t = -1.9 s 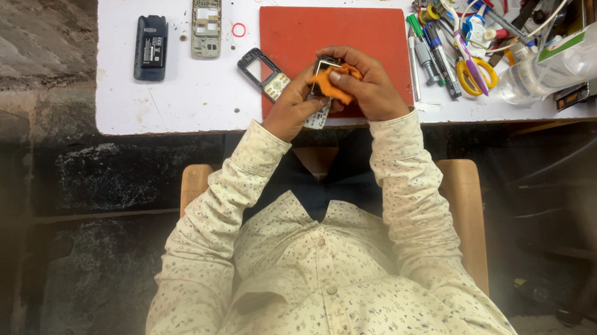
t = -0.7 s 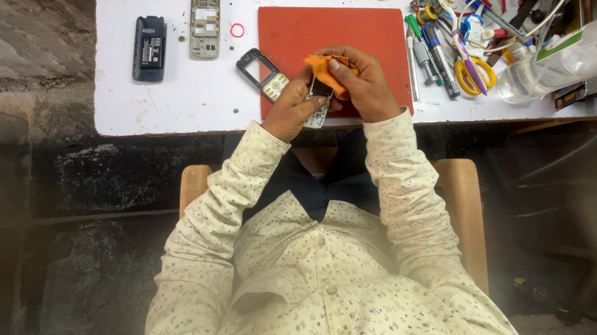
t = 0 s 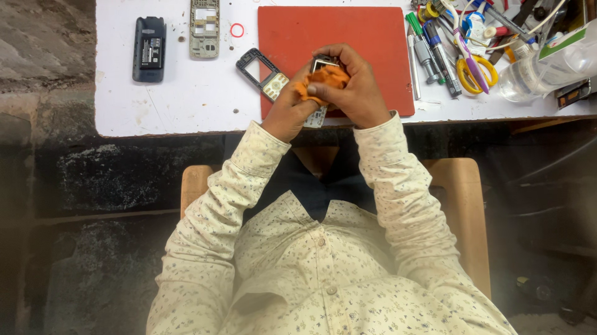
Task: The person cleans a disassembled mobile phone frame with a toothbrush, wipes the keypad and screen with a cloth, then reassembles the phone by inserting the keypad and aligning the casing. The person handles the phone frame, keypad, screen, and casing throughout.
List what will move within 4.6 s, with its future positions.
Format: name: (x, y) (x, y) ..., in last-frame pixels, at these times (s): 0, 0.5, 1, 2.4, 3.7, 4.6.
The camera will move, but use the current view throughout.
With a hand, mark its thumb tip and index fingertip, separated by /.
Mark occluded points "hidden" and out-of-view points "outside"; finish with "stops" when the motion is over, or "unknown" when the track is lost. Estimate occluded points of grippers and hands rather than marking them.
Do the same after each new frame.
orange cloth: (323, 82) (327, 85) (333, 89) hidden (465, 18) (465, 18)
phone circuit board with screen: (321, 87) (320, 87) (320, 87) (317, 89) (396, 125) (401, 142)
white keypad membrane: (315, 117) (315, 118) (314, 119) (315, 110) (385, 143) (394, 162)
black phone front casing with keypad: (263, 75) (263, 75) (263, 75) (263, 75) (263, 75) (182, 43)
left hand: (318, 102)/(324, 63) (320, 101)/(323, 62) (324, 102)/(329, 61) (321, 88)/(328, 63) (250, 44)/(206, 20) (202, 51)/(165, 20)
right hand: (313, 84)/(317, 58) (318, 84)/(317, 58) (322, 92)/(320, 56) unknown

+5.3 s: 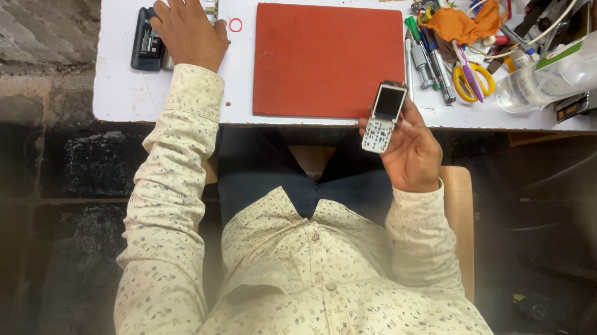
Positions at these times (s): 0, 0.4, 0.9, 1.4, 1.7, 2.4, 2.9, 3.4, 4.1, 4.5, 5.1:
phone circuit board with screen: (384, 117) (375, 73) (362, 52) (351, 48) (350, 50) (337, 41) (330, 42) (323, 36) (315, 31) (317, 37) (338, 68)
white keypad membrane: (378, 136) (369, 93) (356, 73) (345, 69) (345, 71) (336, 60) (332, 62) (331, 63) (347, 56) (345, 60) (368, 36)
black phone front casing with keypad: (168, 61) (168, 63) (176, 44) stops
left hand: (225, 12)/outside (222, 7)/outside (249, 6)/outside (341, 57)/(343, 57) (337, 59)/(340, 60) (332, 42)/(330, 49) (327, 38)/(321, 41) (321, 31)/(315, 34) (314, 33)/(294, 7) (318, 42)/(305, 22) (337, 58)/(342, 54)
right hand: (405, 122)/(394, 88) (396, 78)/(389, 38) (369, 52)/(371, 23) (363, 45)/(362, 18) (363, 48)/(360, 18) (336, 54)/(346, 41) (336, 59)/(340, 50) (347, 51)/(348, 50) (343, 57)/(355, 34) (339, 58)/(351, 37) (362, 41)/outside

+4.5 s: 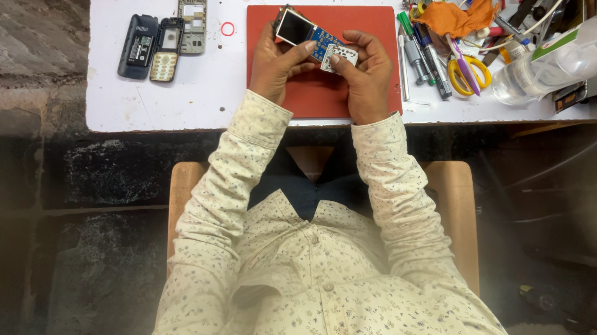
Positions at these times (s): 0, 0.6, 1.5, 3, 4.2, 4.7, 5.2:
phone circuit board with screen: (310, 37) (332, 67) (338, 38) stops
white keypad membrane: (339, 59) (361, 33) (346, 23) (343, 21) stops
left hand: (310, 42)/(297, 22) (330, 57)/(335, 52) (323, 12)/(338, 17) (333, 24)/(344, 17) stops
right hand: (332, 57)/(344, 35) (354, 39)/outside (356, 13)/(362, 2) (352, 9)/(356, 2) (350, 9)/(353, 1) stops

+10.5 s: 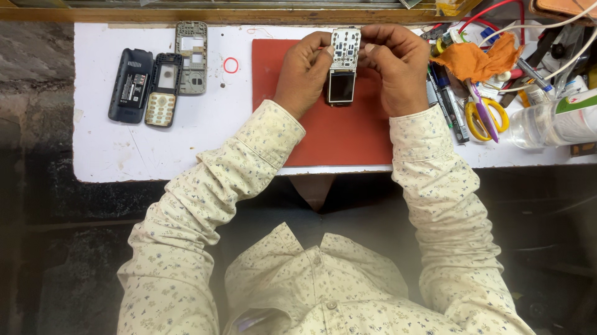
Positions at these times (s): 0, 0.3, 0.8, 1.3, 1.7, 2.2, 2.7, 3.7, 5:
white keypad membrane: (345, 49) (345, 48) (346, 47) (345, 46) (339, 42) (335, 42) (344, 45) (346, 46) (342, 45)
right hand: (368, 45)/(363, 33) (360, 48)/(357, 41) (364, 42)/(361, 38) (358, 48)/(359, 38) (350, 54)/(353, 36) (346, 56)/(349, 44) (358, 45)/(359, 38) (362, 41)/(361, 39) (352, 48)/(356, 35)

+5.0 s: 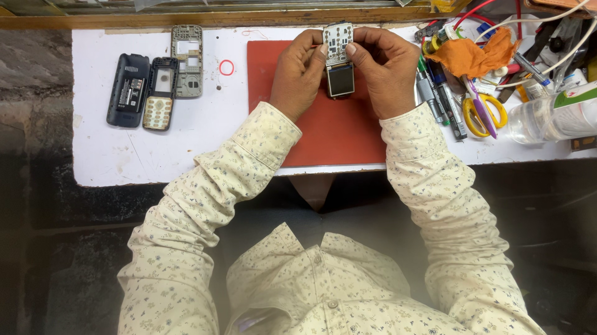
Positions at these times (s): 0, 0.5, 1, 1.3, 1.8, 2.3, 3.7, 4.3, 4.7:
right hand: (348, 47)/(351, 34) (348, 48)/(352, 30) (347, 50)/(354, 22) (352, 47)/(354, 31) (351, 45)/(353, 36) stops

